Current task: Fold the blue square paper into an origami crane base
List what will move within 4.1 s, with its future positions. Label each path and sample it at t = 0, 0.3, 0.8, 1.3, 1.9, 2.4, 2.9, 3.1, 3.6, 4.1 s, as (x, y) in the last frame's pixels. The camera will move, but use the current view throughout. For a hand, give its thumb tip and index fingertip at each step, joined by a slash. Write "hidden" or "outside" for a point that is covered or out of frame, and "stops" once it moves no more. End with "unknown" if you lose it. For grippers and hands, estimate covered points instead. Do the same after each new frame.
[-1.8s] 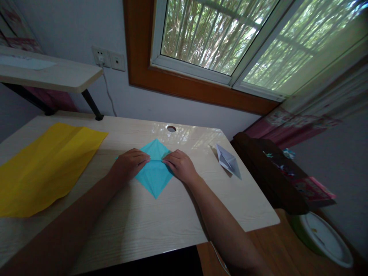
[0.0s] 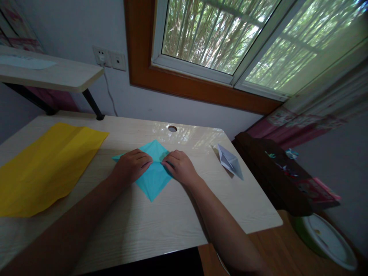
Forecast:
blue square paper: (156, 164) (156, 163) (153, 160) (151, 156) (158, 152) (166, 168) (164, 169) (168, 169) (167, 154) (164, 153)
left hand: (150, 162)/(152, 162) (150, 162)/(152, 162) (146, 159)/(147, 159) (143, 154)/(142, 155) (141, 148)/(142, 149) (147, 154)/(148, 144) (152, 160)/(155, 149) (152, 159)/(154, 148) (141, 151)/(138, 138) (139, 151)/(138, 141)
right hand: (162, 163)/(164, 163) (165, 162)/(165, 162) (177, 156)/(176, 157) (181, 151)/(181, 151) (174, 159)/(177, 140) (184, 155)/(183, 138) (183, 158)/(180, 142) (184, 156)/(182, 141) (188, 147)/(187, 140) (189, 147)/(188, 141)

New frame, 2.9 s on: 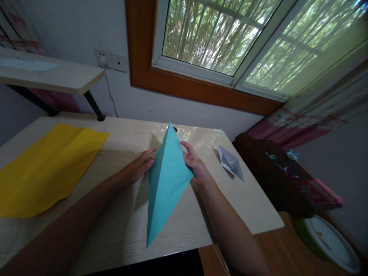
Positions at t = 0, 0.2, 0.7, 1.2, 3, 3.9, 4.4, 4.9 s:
blue square paper: (165, 170) (169, 170) (167, 155) (165, 154) (162, 156) (160, 157) (161, 159) (160, 161)
left hand: (152, 161)/(156, 150) (152, 160)/(154, 149) (141, 152)/(139, 139) (140, 152)/(139, 142) (146, 157)/(146, 147) (136, 149)/(133, 142) (140, 154)/(139, 152) (143, 154)/(142, 153)
right hand: (183, 159)/(181, 143) (185, 157)/(182, 142) (188, 148)/(188, 141) (189, 148)/(188, 142) (173, 161)/(172, 152) (183, 155)/(181, 150) (179, 160)/(176, 153) (171, 162)/(168, 155)

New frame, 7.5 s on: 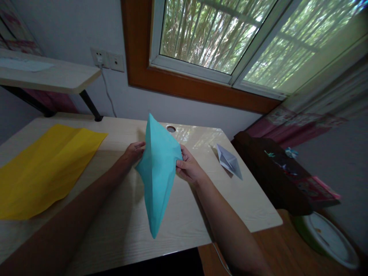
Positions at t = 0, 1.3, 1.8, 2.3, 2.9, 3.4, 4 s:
left hand: (141, 150)/(146, 144) (142, 156)/(143, 154) (145, 156)/(145, 155) (146, 157)/(145, 157) (144, 156)/(145, 154) (145, 160)/(147, 157) (147, 160)/(151, 155)
right hand: (176, 163)/(174, 147) (171, 165)/(170, 147) (162, 170)/(165, 143) (163, 164)/(164, 147) (164, 163)/(163, 152) (163, 164)/(157, 158) (161, 165)/(160, 164)

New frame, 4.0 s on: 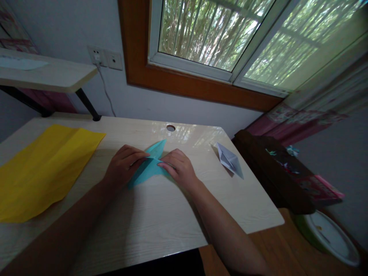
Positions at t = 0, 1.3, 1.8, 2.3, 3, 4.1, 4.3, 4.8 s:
blue square paper: (152, 163) (158, 159) (156, 151) (154, 152) (154, 161) (155, 155) (152, 155) (144, 147)
left hand: (145, 160)/(150, 155) (138, 147)/(135, 140) (135, 148)/(128, 131) (136, 152)/(136, 144) (142, 158)/(144, 156) (128, 146)/(128, 148) (126, 144)/(125, 147) (121, 143)/(120, 148)
right hand: (160, 165)/(159, 164) (174, 155)/(177, 142) (179, 149)/(187, 136) (171, 157)/(174, 142) (166, 160)/(166, 151) (191, 144)/(189, 146) (193, 142)/(190, 144) (165, 158)/(166, 148)

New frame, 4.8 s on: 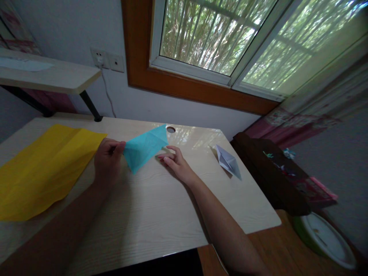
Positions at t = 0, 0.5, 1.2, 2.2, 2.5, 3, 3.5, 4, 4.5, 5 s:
blue square paper: (145, 147) (157, 143) (165, 156) (155, 155) (157, 154) (154, 159) (152, 163) (152, 167) stops
left hand: (124, 143)/(122, 149) (130, 148)/(131, 150) (135, 149)/(144, 156) (139, 153)/(133, 136) (138, 153)/(137, 141) (137, 152)/(135, 148) (139, 156)/(139, 154) (146, 174)/(150, 157) (146, 169)/(149, 161) (146, 165)/(147, 164)
right hand: (166, 159)/(167, 149) (167, 157)/(169, 146) (176, 152)/(179, 149) (177, 151)/(179, 146) (180, 149)/(182, 145) (167, 163)/(171, 145) (161, 174)/(162, 152) (158, 178)/(157, 155) (159, 172)/(157, 158) (161, 168)/(158, 164)

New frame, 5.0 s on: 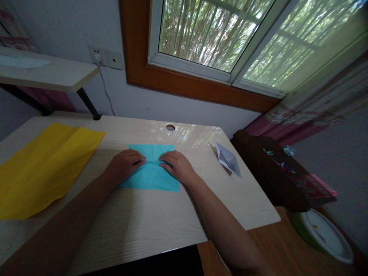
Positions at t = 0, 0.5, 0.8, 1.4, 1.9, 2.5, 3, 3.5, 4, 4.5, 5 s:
blue square paper: (152, 165) (153, 163) (152, 161) (152, 160) (155, 171) (154, 183) (153, 158) (154, 150) (154, 156) (154, 156) (154, 160)
left hand: (145, 163)/(146, 162) (144, 160)/(147, 160) (143, 157)/(144, 157) (141, 155)/(142, 154) (139, 152)/(141, 153) (147, 159)/(155, 154) (141, 153)/(140, 140) (140, 151)/(138, 143) (141, 152)/(139, 147) (141, 153)/(139, 144) (143, 156)/(144, 155)
right hand: (160, 166)/(157, 162) (165, 161)/(163, 161) (168, 159)/(168, 151) (174, 155)/(174, 147) (175, 155)/(183, 135) (180, 155)/(186, 133) (183, 146)/(185, 135) (175, 154)/(180, 136) (170, 157)/(169, 147) (168, 158)/(168, 148) (168, 160)/(168, 151)

